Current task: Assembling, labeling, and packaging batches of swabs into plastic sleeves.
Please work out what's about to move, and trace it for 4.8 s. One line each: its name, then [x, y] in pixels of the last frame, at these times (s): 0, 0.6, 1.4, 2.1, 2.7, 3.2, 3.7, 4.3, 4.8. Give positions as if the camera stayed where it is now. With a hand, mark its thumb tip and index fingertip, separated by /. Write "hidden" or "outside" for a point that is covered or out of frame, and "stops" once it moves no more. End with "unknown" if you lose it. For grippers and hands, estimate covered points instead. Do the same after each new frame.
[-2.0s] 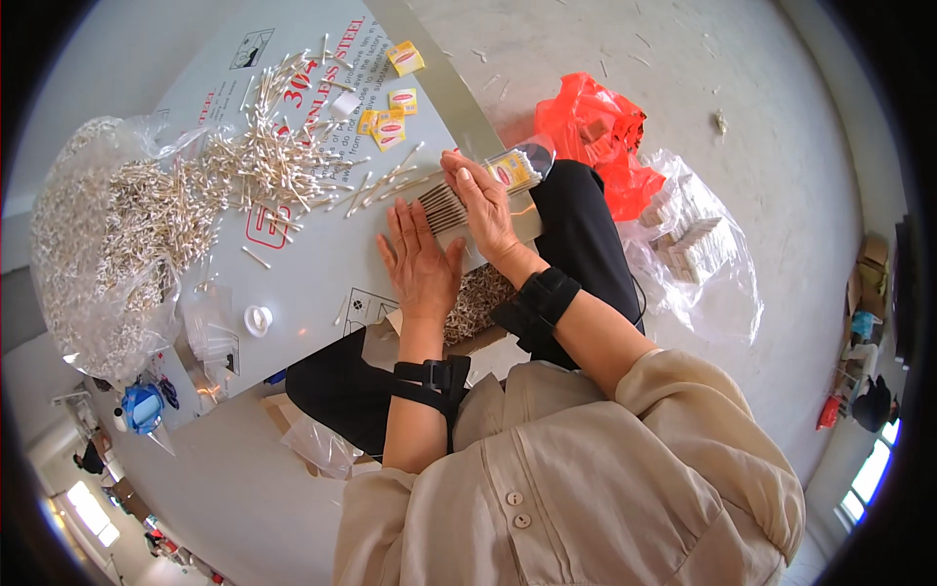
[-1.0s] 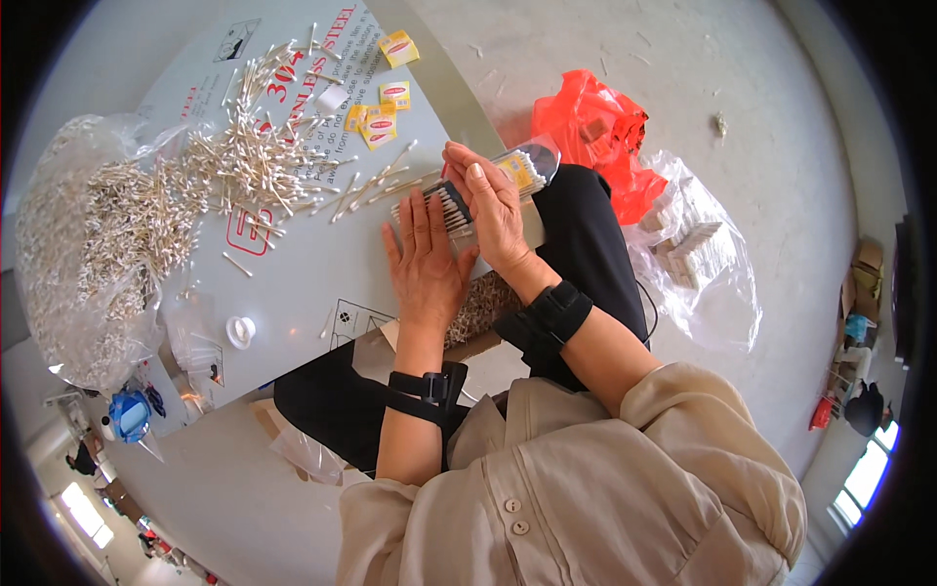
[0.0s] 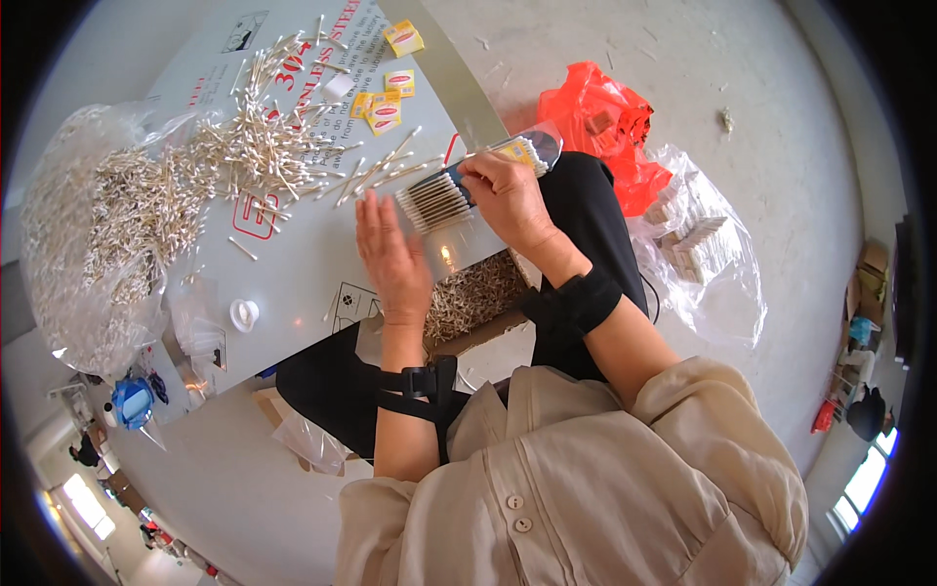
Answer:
left hand: [415, 226]/[378, 192] [458, 235]/[416, 187] [438, 255]/[395, 212] [466, 222]/[418, 173] [471, 235]/[427, 185] unknown
right hand: [469, 177]/[464, 168] [482, 210]/[473, 194] [484, 233]/[466, 212] [489, 223]/[481, 209] [481, 213]/[473, 200] [481, 217]/[475, 207] [475, 212]/[471, 198] [471, 204]/[465, 186] [470, 207]/[468, 190]

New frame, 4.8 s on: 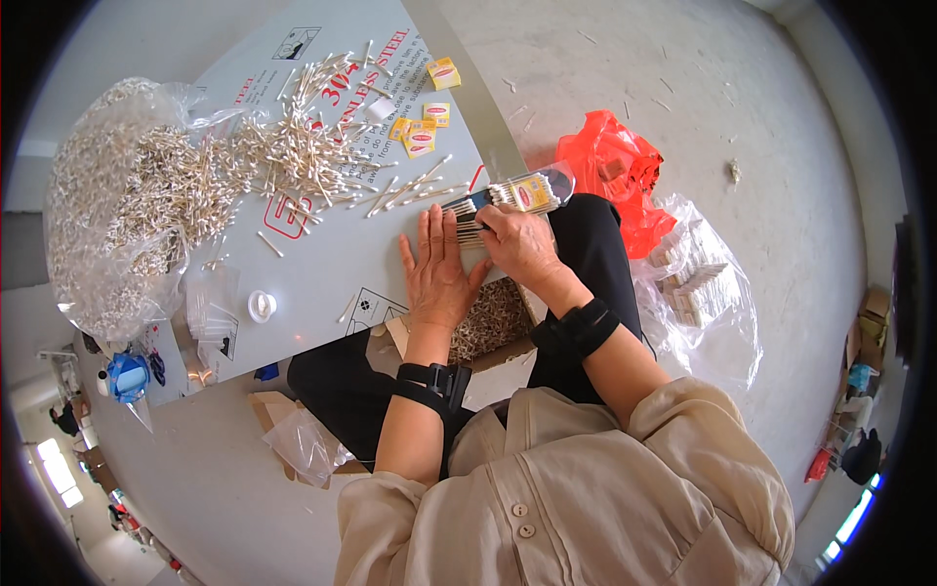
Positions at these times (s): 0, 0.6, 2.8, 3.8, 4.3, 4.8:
bunch of cotton swabs: [464, 223] [463, 225] [466, 223] [472, 214] [483, 213] [493, 212]
clear plastic sleeve with yellow label: [533, 192] [533, 192] [545, 184] [509, 199] stops
right hand: [485, 235]/[484, 220] [480, 222]/[479, 214] [495, 240]/[473, 206] [512, 206]/[506, 166] unknown

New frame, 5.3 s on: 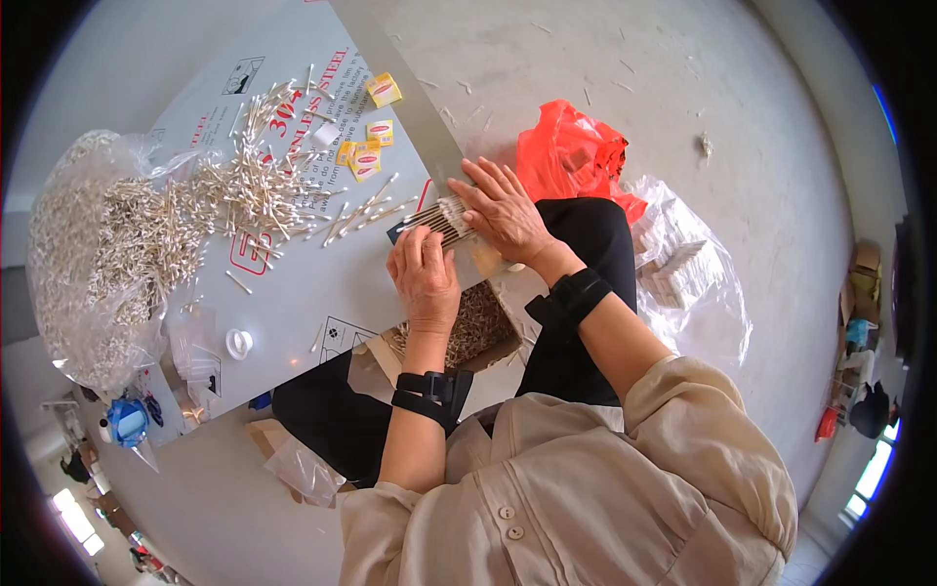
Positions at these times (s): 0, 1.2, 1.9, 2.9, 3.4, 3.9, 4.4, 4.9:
clear plastic sleeve with yellow label: [463, 215] [475, 206] [485, 206] [500, 197] stops
left hand: [451, 253]/[435, 227] [411, 229]/[395, 208] [412, 216]/[403, 195] [355, 249]/[346, 233] [379, 265]/[373, 259] [371, 257]/[366, 253] [372, 264]/[365, 258] [360, 248]/[357, 247]
right hand: [464, 215]/[453, 180] [478, 191]/[480, 158] [494, 182]/[489, 167] [431, 210]/[426, 194] [417, 254]/[415, 249] [419, 257]/[415, 251] [407, 209]/[407, 207] [422, 211]/[419, 203]

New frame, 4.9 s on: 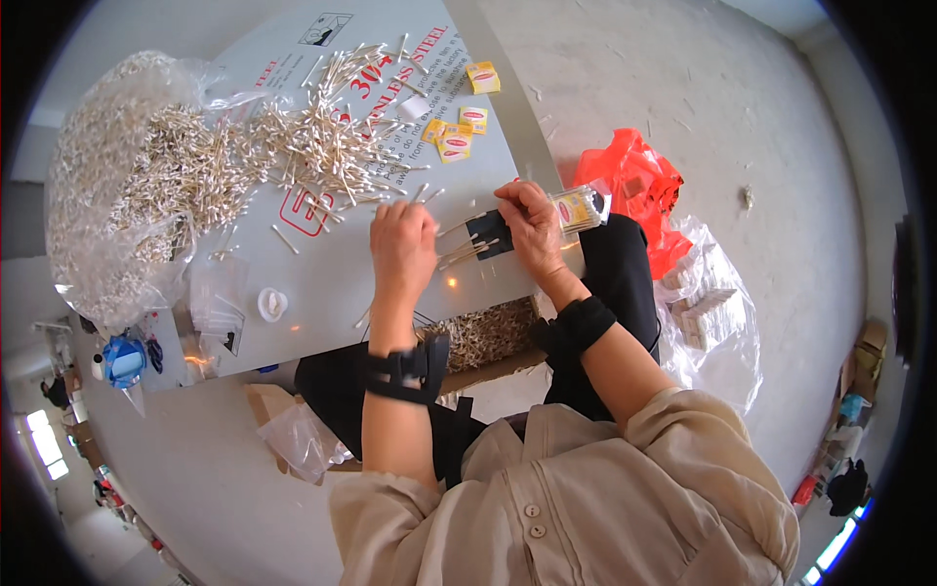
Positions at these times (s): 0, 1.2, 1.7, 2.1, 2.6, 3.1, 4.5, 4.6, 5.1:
left hand: [427, 230]/[425, 228] [419, 253]/[409, 248] [418, 223]/[413, 219] [418, 222]/[414, 216] [394, 205]/[392, 200] [427, 201]/[422, 198] [428, 209]/[429, 209] [433, 215]/[432, 215] [436, 213]/[436, 214]
right hand: [500, 206]/[499, 198] [487, 232]/[489, 217] [485, 238]/[486, 218] [485, 235]/[483, 208] [485, 233]/[486, 211] [488, 228]/[488, 209] [492, 225]/[490, 211] [493, 224]/[491, 210] [486, 225]/[481, 211]

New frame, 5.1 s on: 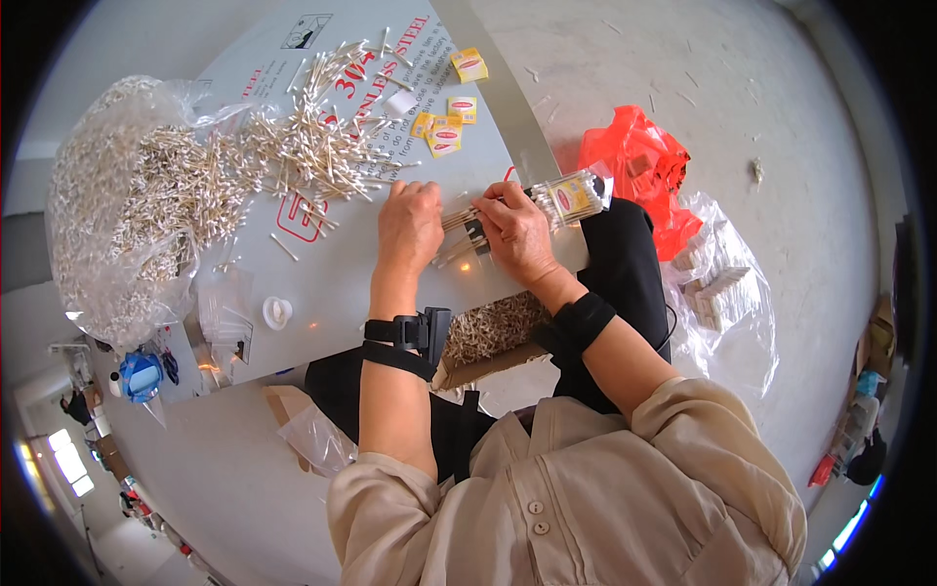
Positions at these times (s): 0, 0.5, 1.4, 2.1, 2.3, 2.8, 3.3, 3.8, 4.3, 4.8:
left hand: [432, 208]/[433, 209] [424, 220]/[410, 193] [448, 252]/[449, 245] [459, 263]/[453, 250] [442, 247]/[436, 232] [410, 181]/[407, 172] [445, 201]/[440, 198] [380, 192]/[379, 187] [414, 181]/[415, 174] [397, 222]/[397, 208]
right hand: [484, 217]/[478, 203] [485, 196]/[475, 172] [489, 227]/[493, 226] [488, 224]/[492, 221] [491, 219]/[493, 212] [492, 219]/[494, 211] [495, 217]/[497, 209] [494, 217]/[495, 210] [495, 215]/[493, 207] [441, 184]/[435, 180]

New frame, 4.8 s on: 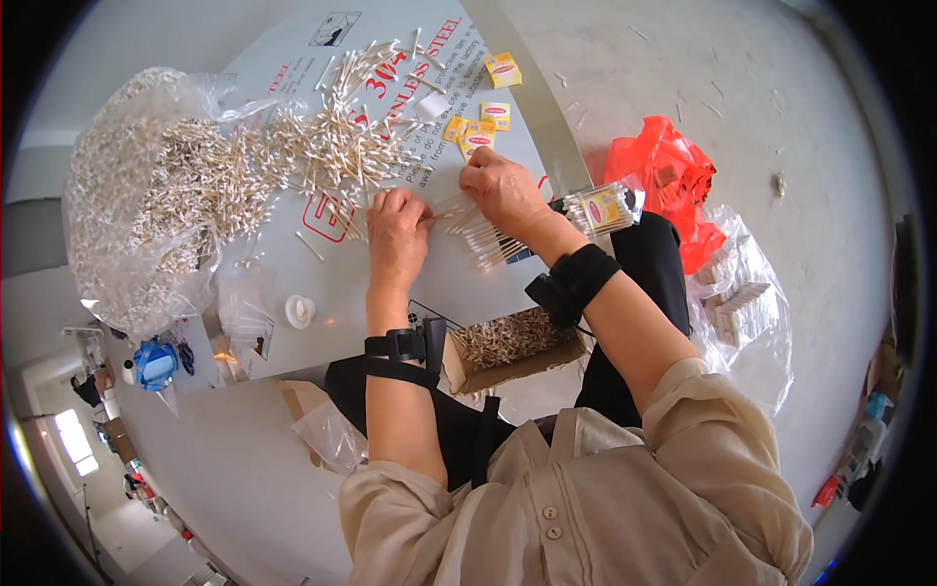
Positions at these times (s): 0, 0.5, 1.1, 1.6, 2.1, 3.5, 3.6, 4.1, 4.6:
left hand: [426, 226]/[427, 212] [448, 200]/[445, 197] [447, 195]/[448, 192] [443, 213]/[428, 188] [456, 212]/[459, 182] [445, 235]/[426, 198] [497, 247]/[454, 203] [530, 281]/[496, 224] unknown
right hand: [471, 189]/[466, 185] [493, 197]/[492, 199] [512, 197]/[507, 188] [504, 182]/[495, 161] [525, 201]/[516, 176] [531, 197]/[514, 175] [540, 194]/[521, 174] [540, 245]/[541, 240] [539, 247]/[540, 246]

